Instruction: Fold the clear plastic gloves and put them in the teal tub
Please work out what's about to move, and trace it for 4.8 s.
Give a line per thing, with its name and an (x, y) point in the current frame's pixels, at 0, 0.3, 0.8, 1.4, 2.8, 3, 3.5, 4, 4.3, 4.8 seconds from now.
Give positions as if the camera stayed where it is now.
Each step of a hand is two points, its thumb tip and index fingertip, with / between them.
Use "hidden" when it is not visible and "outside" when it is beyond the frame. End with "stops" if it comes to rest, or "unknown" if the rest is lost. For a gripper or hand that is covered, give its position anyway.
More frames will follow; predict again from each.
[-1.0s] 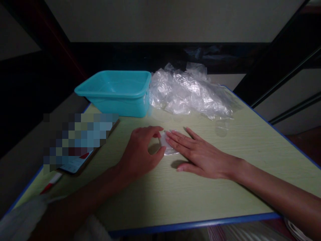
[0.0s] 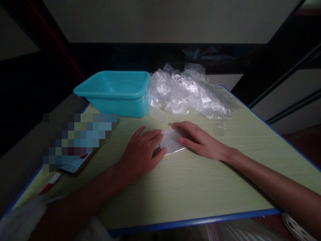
left hand: (164, 146)/(165, 138) (164, 148)/(166, 138) (165, 148)/(165, 138) (165, 149)/(164, 135) (168, 154)/(171, 141) (169, 155)/(171, 143) (169, 154)/(170, 144) (167, 147)/(174, 142) (164, 143)/(174, 143) (165, 133)/(163, 142)
right hand: (178, 139)/(171, 127) (178, 140)/(171, 128) (179, 141)/(170, 129) (180, 145)/(166, 131) (182, 154)/(174, 153) (180, 154)/(175, 152) (181, 143)/(178, 142) (185, 138)/(179, 139) (185, 137)/(182, 139) (184, 142)/(171, 130)

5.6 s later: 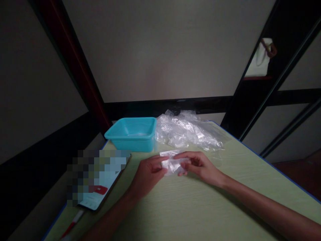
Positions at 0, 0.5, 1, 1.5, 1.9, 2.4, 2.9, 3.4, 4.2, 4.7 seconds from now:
folded clear plastic glove: (173, 163) (166, 152) (131, 126) (119, 123) (111, 121) (126, 129) (130, 134) (133, 144) (135, 148) (135, 150)
teal plastic tub: (133, 134) (133, 134) (133, 134) (134, 136) (131, 133) (130, 134) (125, 142) (120, 145) (118, 147) (117, 148)
left hand: (168, 169)/(172, 158) (160, 161)/(162, 146) (133, 137)/(126, 121) (123, 135)/(116, 121) (117, 133)/(108, 120) (125, 138)/(124, 126) (130, 142)/(134, 129) (132, 153)/(139, 142) (131, 153)/(137, 147) (129, 150)/(136, 150)
right hand: (179, 166)/(172, 161) (178, 146)/(173, 139) (155, 129)/(157, 137) (147, 131)/(147, 134) (150, 137)/(154, 138) (149, 142)/(156, 143) (153, 149)/(159, 149) (153, 151)/(160, 152) stops

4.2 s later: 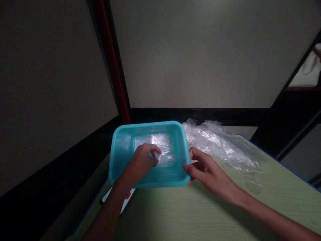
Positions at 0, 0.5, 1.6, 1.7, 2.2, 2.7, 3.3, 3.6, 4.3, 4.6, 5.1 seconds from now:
folded clear plastic glove: (164, 157) (163, 159) (164, 158) (164, 159) (162, 156) (164, 158) (158, 142) stops
teal plastic tub: (150, 155) (150, 156) (151, 155) (150, 155) (150, 156) (150, 154) (157, 139) (156, 132) (148, 134) stops
left hand: (155, 161)/(161, 156) (153, 157)/(159, 158) (153, 162)/(159, 165) (156, 162)/(161, 168) (167, 165)/(172, 167) (160, 162)/(164, 162) (142, 140)/(146, 139) (137, 136)/(140, 135) (138, 138)/(141, 137) (139, 138)/(143, 138) (142, 139)/(145, 139)
right hand: (181, 166)/(189, 166) (181, 165)/(188, 166) (183, 163)/(189, 165) (183, 163)/(188, 165) (181, 164)/(188, 165) (183, 164)/(189, 166) (180, 147)/(188, 149) (174, 138)/(180, 139) (164, 137)/(164, 138) (162, 134)/(161, 135) (161, 132)/(160, 133)

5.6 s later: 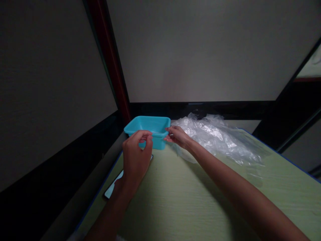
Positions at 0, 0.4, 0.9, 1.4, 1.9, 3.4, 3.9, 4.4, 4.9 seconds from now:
clear plastic glove: hidden hidden hidden (227, 145) (219, 152) (205, 202) (215, 208) (214, 207) (213, 202)
left hand: (149, 136)/(153, 136) (166, 145)/(172, 149) (185, 166)/(191, 171) (190, 174)/(195, 178) (200, 183)/(198, 173) (175, 158)/(174, 161) (203, 206)/(208, 187) (190, 186)/(192, 177) (186, 176)/(182, 169)
right hand: (162, 126)/(161, 127) (169, 130)/(169, 135) (205, 163)/(203, 160) (225, 166)/(222, 153) (214, 185)/(209, 162) (224, 226)/(207, 190) (217, 195)/(203, 181) (218, 205)/(204, 174) (217, 203)/(205, 172)

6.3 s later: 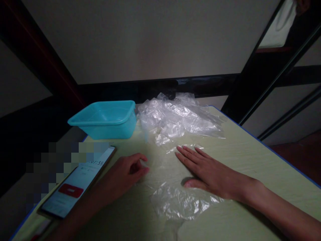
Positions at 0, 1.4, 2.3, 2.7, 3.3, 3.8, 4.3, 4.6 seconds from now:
left hand: (149, 168)/(149, 166) (141, 170)/(146, 161) (156, 186)/(157, 189) (159, 182)/(161, 177) (161, 186)/(161, 162) (131, 205)/(150, 177) (150, 166)/(147, 171) (149, 174)/(147, 172)

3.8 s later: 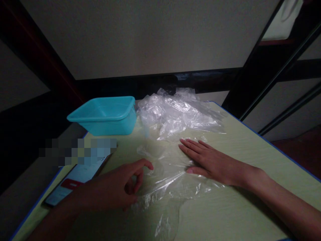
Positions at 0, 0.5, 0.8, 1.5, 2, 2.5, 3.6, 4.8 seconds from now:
left hand: (133, 198)/(151, 172) (151, 161)/(148, 165) (150, 168)/(148, 167) (148, 168)/(144, 164) (137, 168)/(137, 163) (141, 166)/(141, 159) (136, 176)/(138, 161) (142, 173)/(146, 171)

